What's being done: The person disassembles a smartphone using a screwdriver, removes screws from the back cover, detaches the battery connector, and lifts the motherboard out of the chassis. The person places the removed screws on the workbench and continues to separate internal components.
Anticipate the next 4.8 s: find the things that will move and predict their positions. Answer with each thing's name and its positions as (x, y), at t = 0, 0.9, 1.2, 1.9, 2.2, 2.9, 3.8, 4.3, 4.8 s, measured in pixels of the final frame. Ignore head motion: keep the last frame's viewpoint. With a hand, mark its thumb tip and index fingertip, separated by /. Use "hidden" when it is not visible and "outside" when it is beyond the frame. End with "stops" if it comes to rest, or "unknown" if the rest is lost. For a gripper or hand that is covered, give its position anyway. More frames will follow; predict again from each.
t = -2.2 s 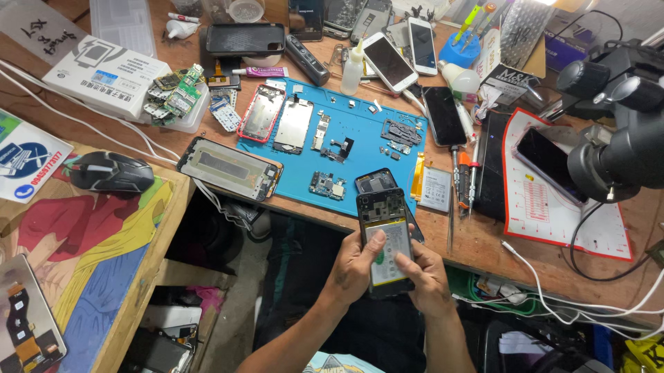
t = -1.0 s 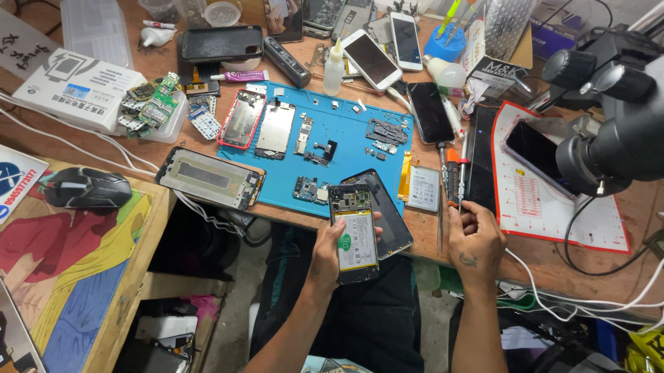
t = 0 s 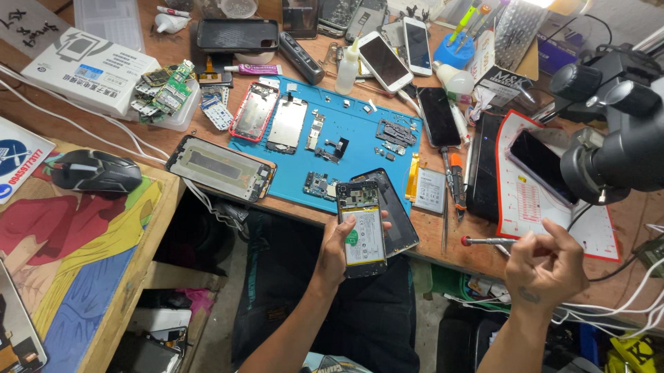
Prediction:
silver screwdriver with red cap: (496, 241) (483, 230) (476, 237) (457, 208) (455, 210) (457, 199) (443, 191) (441, 197) (434, 200)
left hand: (351, 217)/(375, 208) (352, 216)/(375, 209) (352, 216)/(375, 208) (351, 216)/(375, 210) (352, 217)/(375, 210) (355, 216)/(377, 209) (337, 204)/(370, 194) (345, 200)/(380, 195) (351, 204)/(379, 195)
right hand: (533, 236)/(548, 226) (463, 228)/(466, 224) (462, 240)/(449, 237) (456, 221)/(455, 208) (456, 219)/(461, 211) (478, 205)/(466, 196) (438, 194)/(477, 167) (435, 200)/(474, 172) (428, 204)/(454, 186)

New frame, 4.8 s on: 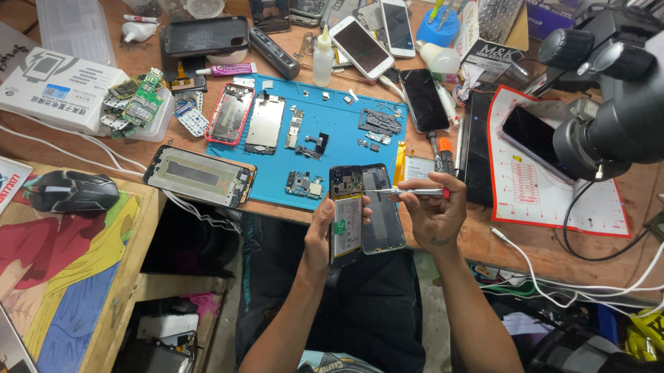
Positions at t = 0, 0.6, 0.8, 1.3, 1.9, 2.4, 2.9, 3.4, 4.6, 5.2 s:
left hand: (327, 203)/(357, 190) (350, 213)/(358, 182) (352, 207)/(360, 180) (348, 205)/(360, 186) (353, 205)/(362, 184) (352, 204)/(363, 182) (350, 201)/(363, 182) (350, 200)/(364, 181) (338, 197)/(360, 184) (345, 200)/(364, 183)
right hand: (406, 196)/(431, 175) (407, 195)/(426, 186) (413, 193)/(428, 190) (408, 196)/(424, 193) (409, 193)/(428, 184) (411, 197)/(432, 183) (412, 199)/(431, 177) (411, 190)/(433, 168) (415, 190)/(440, 170) (420, 194)/(445, 170)

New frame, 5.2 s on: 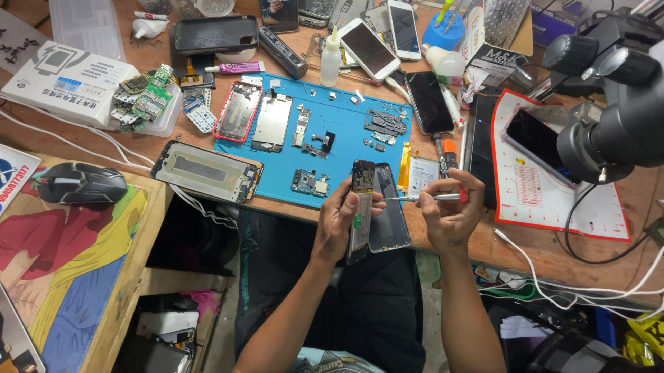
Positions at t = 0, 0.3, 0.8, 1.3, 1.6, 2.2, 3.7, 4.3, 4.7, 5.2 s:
opened smartphone with exposed battery: (360, 211) (360, 211) (344, 208) (358, 211) stops
left hand: (353, 198)/(372, 181) (351, 196)/(374, 183) (321, 189)/(361, 188) (351, 196)/(364, 169) (355, 197)/(365, 169) (363, 198)/(365, 171) (373, 201)/(366, 169) (372, 201)/(366, 168) (367, 199)/(366, 169) (360, 198)/(361, 168)
right hand: (427, 194)/(452, 171) (426, 190)/(455, 171) (439, 188)/(468, 170) (418, 199)/(434, 182) (418, 202)/(433, 183) (420, 198)/(430, 184) (417, 203)/(435, 178) (417, 194)/(426, 177) (422, 197)/(436, 177) (427, 190)/(447, 173)

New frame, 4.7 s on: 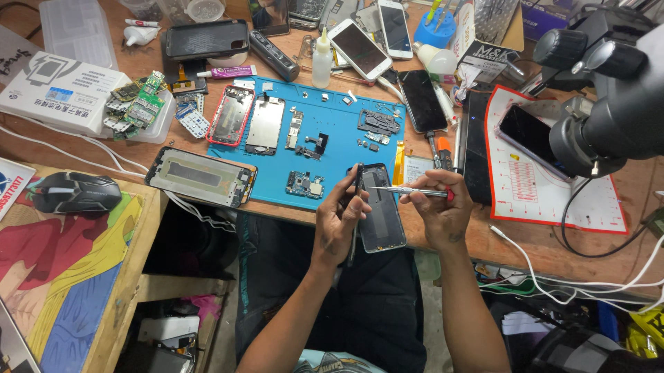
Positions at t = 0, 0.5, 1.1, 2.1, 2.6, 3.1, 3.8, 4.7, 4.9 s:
silver screwdriver with red cap: (410, 191) (418, 186) (405, 196) (404, 202) (406, 200) (412, 198) (412, 197) (430, 202) (433, 203)
left hand: (359, 199)/(358, 168) (352, 197)/(353, 168) (348, 199)/(358, 170) (355, 198)/(355, 169) (355, 200)/(353, 167) (369, 199)/(356, 167) (371, 197)/(357, 169) (377, 197)/(359, 173) (381, 198)/(358, 173)
right hand: (415, 195)/(428, 174) (419, 187)/(438, 169) (410, 200)/(420, 188) (406, 201)/(412, 195) (409, 196)/(417, 183) (415, 206)/(423, 189) (418, 204)/(426, 183) (432, 204)/(438, 194) (436, 205)/(442, 195)

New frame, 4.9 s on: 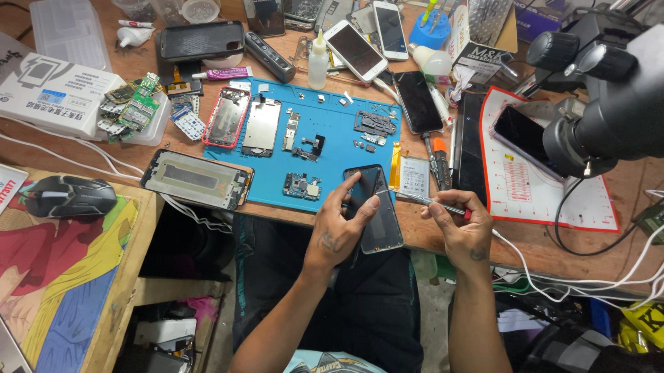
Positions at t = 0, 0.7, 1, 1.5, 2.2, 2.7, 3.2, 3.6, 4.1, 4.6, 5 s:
opened smartphone with exposed battery: (358, 212) (347, 217) (336, 230) (321, 238) (294, 260) (303, 260) (297, 243) (264, 202) (264, 200) (266, 205) (288, 225)
silver screwdriver with red cap: (431, 203) (434, 208) (443, 220) (432, 210) (427, 216) stops
left hand: (379, 199)/(356, 173) (339, 194)/(361, 191) (312, 206)/(356, 205) (292, 215)/(341, 212) (265, 238)/(314, 229) (277, 239)/(320, 229) (262, 225)/(315, 212) (225, 186)/(276, 168) (225, 186)/(277, 170) (227, 190)/(278, 171) (248, 210)/(301, 192)
right hand: (433, 206)/(440, 196) (431, 210)/(441, 206) (435, 222)/(438, 212) (417, 213)/(425, 200) (353, 9)/(356, 17) (363, 57)/(366, 55) outside outside outside outside (367, 60)/(366, 44)

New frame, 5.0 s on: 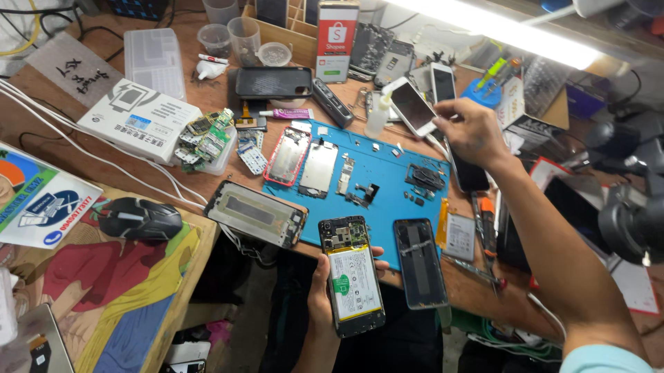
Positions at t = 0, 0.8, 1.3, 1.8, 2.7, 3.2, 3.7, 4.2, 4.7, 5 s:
opened smartphone with exposed battery: (351, 276) (405, 316) (401, 306) (406, 307) (386, 306) (393, 291) (396, 293) stops
silver screwdriver with red cap: (473, 270) (473, 270) (473, 270) (473, 270) (487, 287) (500, 292) (493, 270) (454, 255) stops
left hand: (315, 255)/(364, 243) (379, 292)/(420, 289) (376, 286)/(415, 281) (379, 282)/(424, 285) (379, 293)/(401, 281) (389, 279)/(411, 270) (393, 281)/(412, 273) (394, 278)/(409, 266) (395, 281)/(408, 259) (396, 287)/(402, 250)
right hand: (437, 120)/(438, 106) (534, 331)/(547, 317) (513, 349)/(525, 331) (505, 331)/(518, 315) (506, 301)/(510, 292) (503, 300)/(509, 291) (504, 275)/(532, 256) (468, 260)/(494, 241) (461, 263)/(493, 246) (449, 259)/(484, 245)

